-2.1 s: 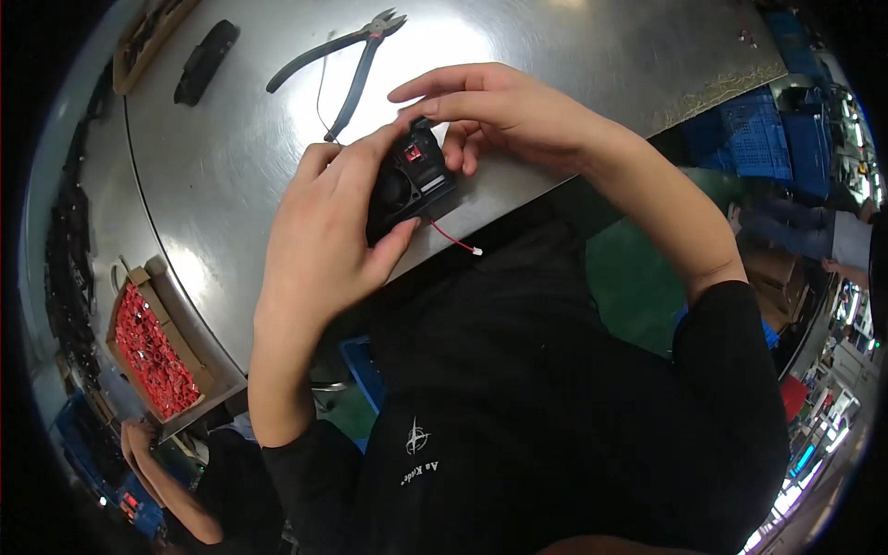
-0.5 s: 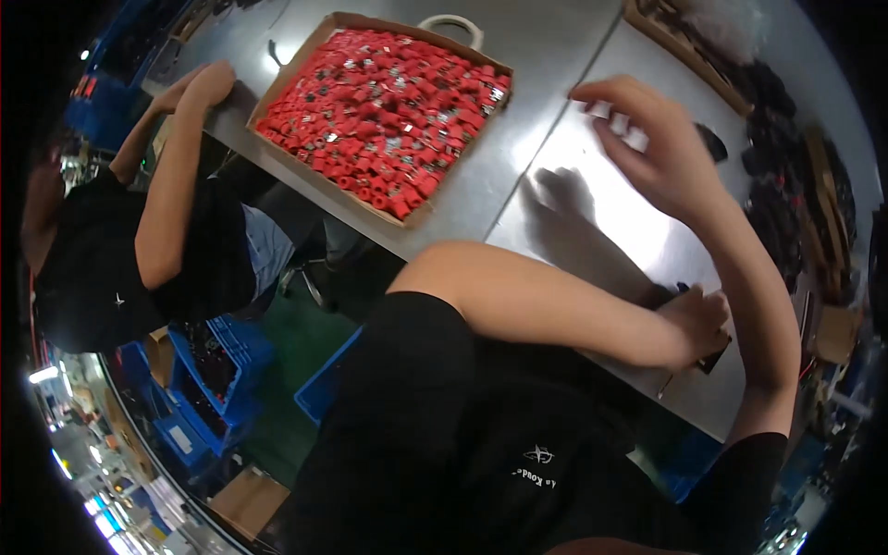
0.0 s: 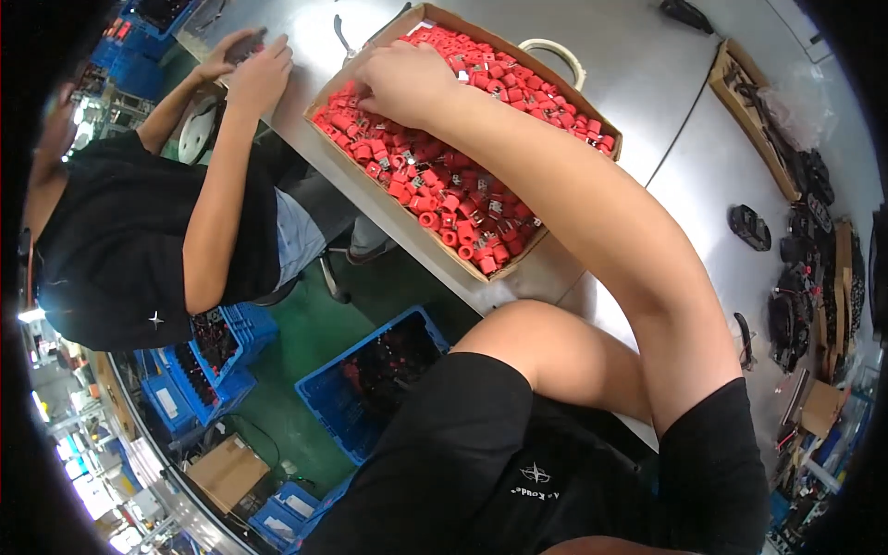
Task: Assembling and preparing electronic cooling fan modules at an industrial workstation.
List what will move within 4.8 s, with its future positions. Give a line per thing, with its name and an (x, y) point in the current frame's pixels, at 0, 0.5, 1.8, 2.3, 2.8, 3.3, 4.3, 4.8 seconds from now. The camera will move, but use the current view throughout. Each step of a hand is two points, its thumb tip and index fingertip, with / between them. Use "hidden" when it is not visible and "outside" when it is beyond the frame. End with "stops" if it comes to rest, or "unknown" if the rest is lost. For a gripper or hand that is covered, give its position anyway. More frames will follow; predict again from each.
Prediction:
black-handled cutting pliers: (744, 341) (744, 341) (744, 341) (744, 341) (744, 341) (744, 341) (780, 355) (754, 417)
left hand: (710, 403)/(731, 391) (718, 426)/(740, 393) (679, 411)/(720, 393) (680, 409)/(724, 391) (687, 410)/(725, 381) (686, 410)/(725, 380) (682, 419)/(716, 379) (684, 405)/(720, 369)
right hand: (369, 91)/(364, 84) (485, 61)/(484, 48) (749, 375)/(755, 373) (748, 387)/(756, 378) (712, 410)/(723, 407) (706, 423)/(717, 404) (766, 367)/(782, 338) (791, 462)/(810, 387)

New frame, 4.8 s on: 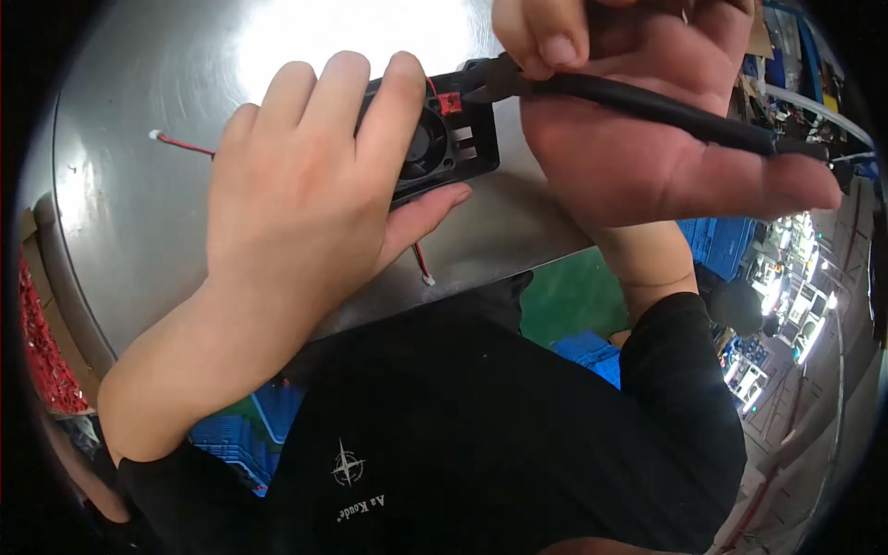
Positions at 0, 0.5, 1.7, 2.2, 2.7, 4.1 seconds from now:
black cooling fan module with wires: (375, 144) (353, 158) (343, 170) (362, 172) (348, 162) (350, 149)
black-handled cutting pliers: (604, 86) (516, 123) (478, 95) (568, 79) (585, 130) (533, 81)
left hand: (416, 190)/(404, 72) (404, 195)/(383, 85) (396, 203)/(375, 109) (406, 215)/(378, 95) (388, 209)/(358, 93) (428, 179)/(370, 74)

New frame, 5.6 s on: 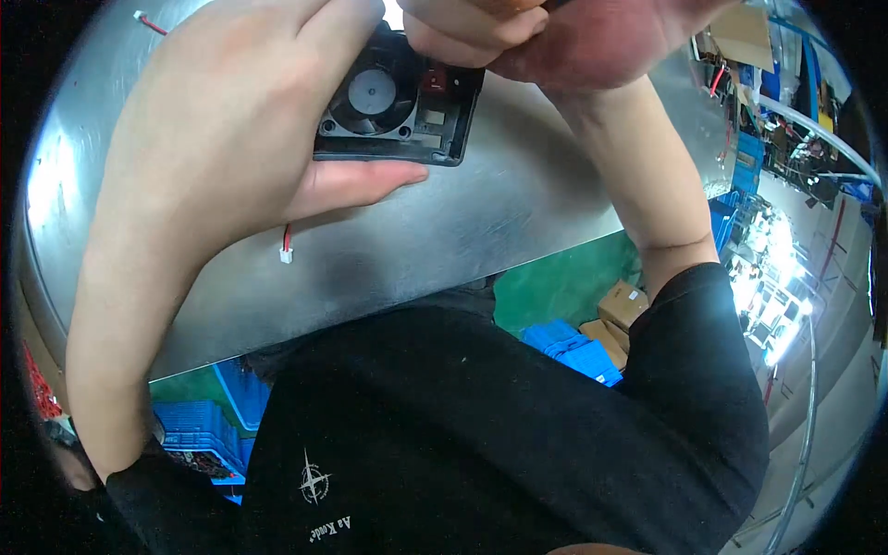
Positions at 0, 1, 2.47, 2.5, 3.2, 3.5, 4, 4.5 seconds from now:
black cooling fan module with wires: (322, 92) (353, 81) (394, 50) (398, 51) (349, 67) (349, 50) (339, 73) (368, 74)
black-handled cutting pliers: hidden (635, 92) (650, 6) (655, 9) outside outside (621, 41) (616, 55)
left hand: (408, 159)/(401, 7) (394, 145)/outside (431, 133)/(365, 41) (428, 138)/(362, 47) (393, 112)/(331, 35) (369, 107)/outside (390, 137)/outside (414, 133)/outside

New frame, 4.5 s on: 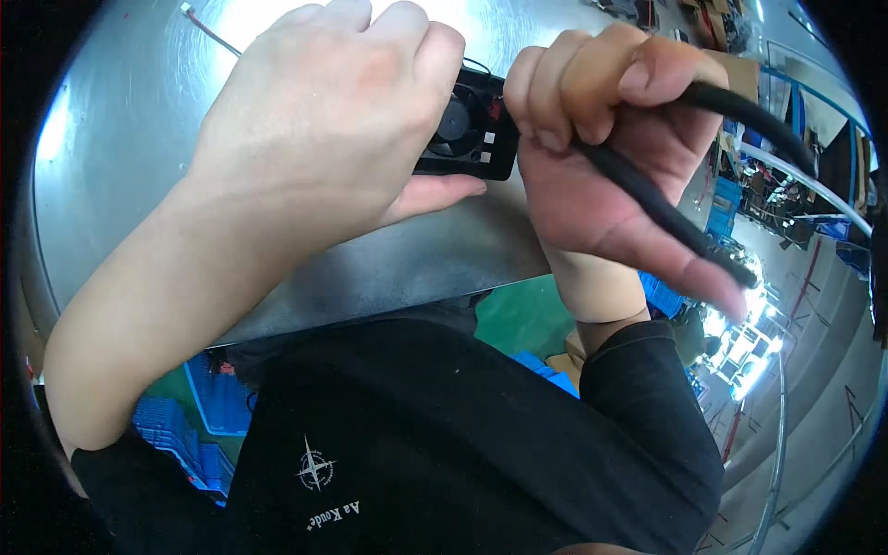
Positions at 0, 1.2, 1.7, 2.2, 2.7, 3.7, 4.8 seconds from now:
black cooling fan module with wires: (409, 117) (372, 146) (380, 169) (340, 166) (388, 121) (372, 117) (367, 95)
black-handled cutting pliers: (617, 153) (633, 125) (594, 165) (630, 205) (622, 121) (608, 101) (585, 123)
left hand: (437, 174)/(447, 40) (387, 189)/(402, 63) (392, 201)/(368, 117) (334, 193)/(380, 87) (383, 176)/(463, 63) (401, 188)/(394, 75) (405, 154)/(443, 23)
right hand: (744, 349)/(655, 78) (760, 229)/(693, 77) (773, 303)/(582, 42) (765, 294)/(703, 85) (776, 189)/outside (793, 140)/(527, 58) (749, 244)/(651, 34)

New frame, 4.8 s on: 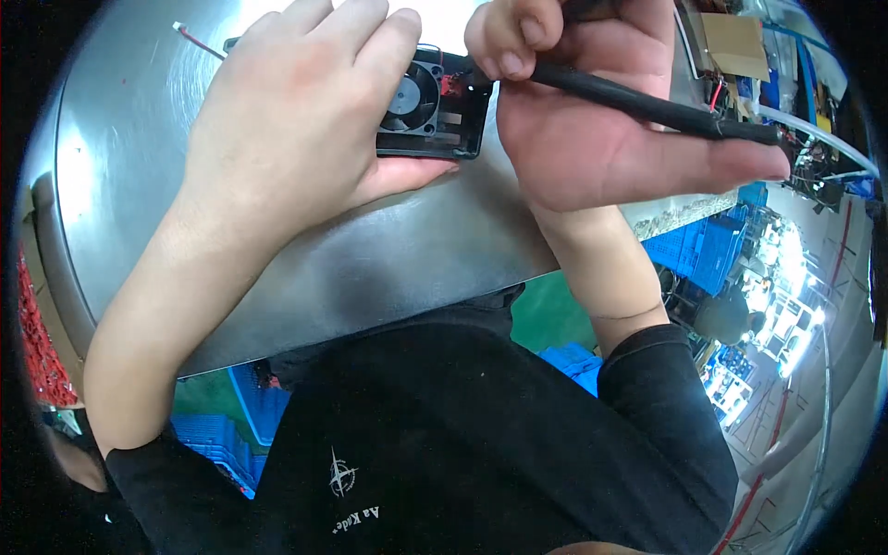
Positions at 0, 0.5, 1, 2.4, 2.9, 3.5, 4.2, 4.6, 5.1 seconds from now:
black cooling fan module with wires: (364, 94) (359, 109) (364, 98) (478, 107) (453, 80) (444, 92) (455, 74) (450, 80) (427, 81)
black-handled cutting pliers: (590, 86) (577, 99) (604, 21) (588, 46) (624, 111) (504, 119) (519, 95) (510, 99) (468, 115)
left hand: (413, 149)/(425, 11) (416, 149)/(384, 68) (424, 155)/(396, 21) (416, 157)/(408, 39) (436, 131)/(394, 41) (424, 123)/(418, 69) (448, 114)/(394, 53) (449, 116)/(391, 60) (438, 107)/(383, 57)
right hand: (789, 202)/outside outside (764, 68)/outside (727, 51)/outside (843, 154)/outside (810, 105)/outside outside outside outside

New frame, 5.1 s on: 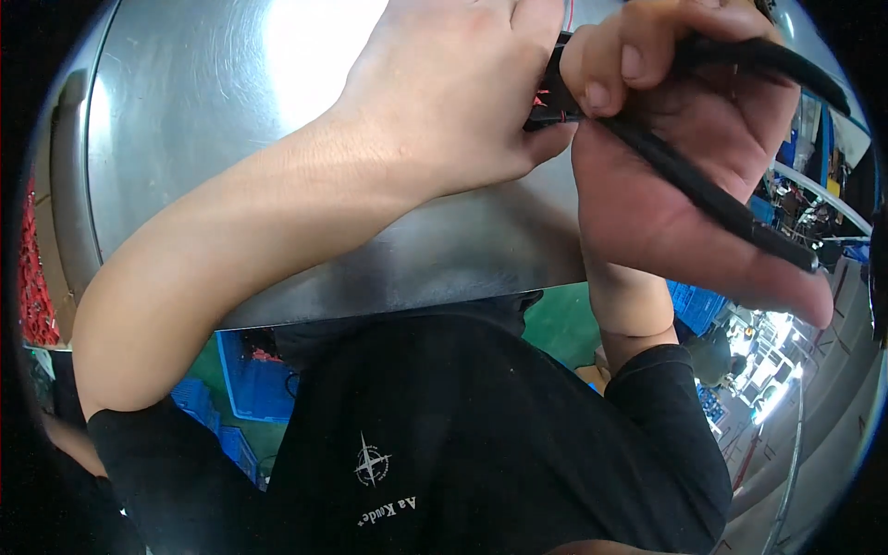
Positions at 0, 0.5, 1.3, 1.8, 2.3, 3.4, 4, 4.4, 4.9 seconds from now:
black cooling fan module with wires: (558, 83) (561, 83) (547, 88) (533, 78) (588, 1) (469, 70) (468, 67) (471, 65) (471, 21)
black-handled cutting pliers: (645, 133) (643, 131) (617, 118) (621, 116) (719, 91) (701, 108) (667, 93) (666, 98) (661, 49)
left hand: (561, 110)/(521, 48) (557, 114)/(523, 55) (532, 119)/(492, 59) (537, 106)/(505, 37) outside (510, 125)/(503, 18) (541, 126)/(526, 21) (522, 121)/(530, 23) (490, 82)/outside
right hand: (766, 36)/(685, 11) (770, 30)/outside (804, 144)/(690, 4) (800, 290)/outside (805, 110)/(791, 28) (804, 161)/(777, 67) (797, 188)/(748, 65) (797, 176)/(747, 51) (792, 67)/outside

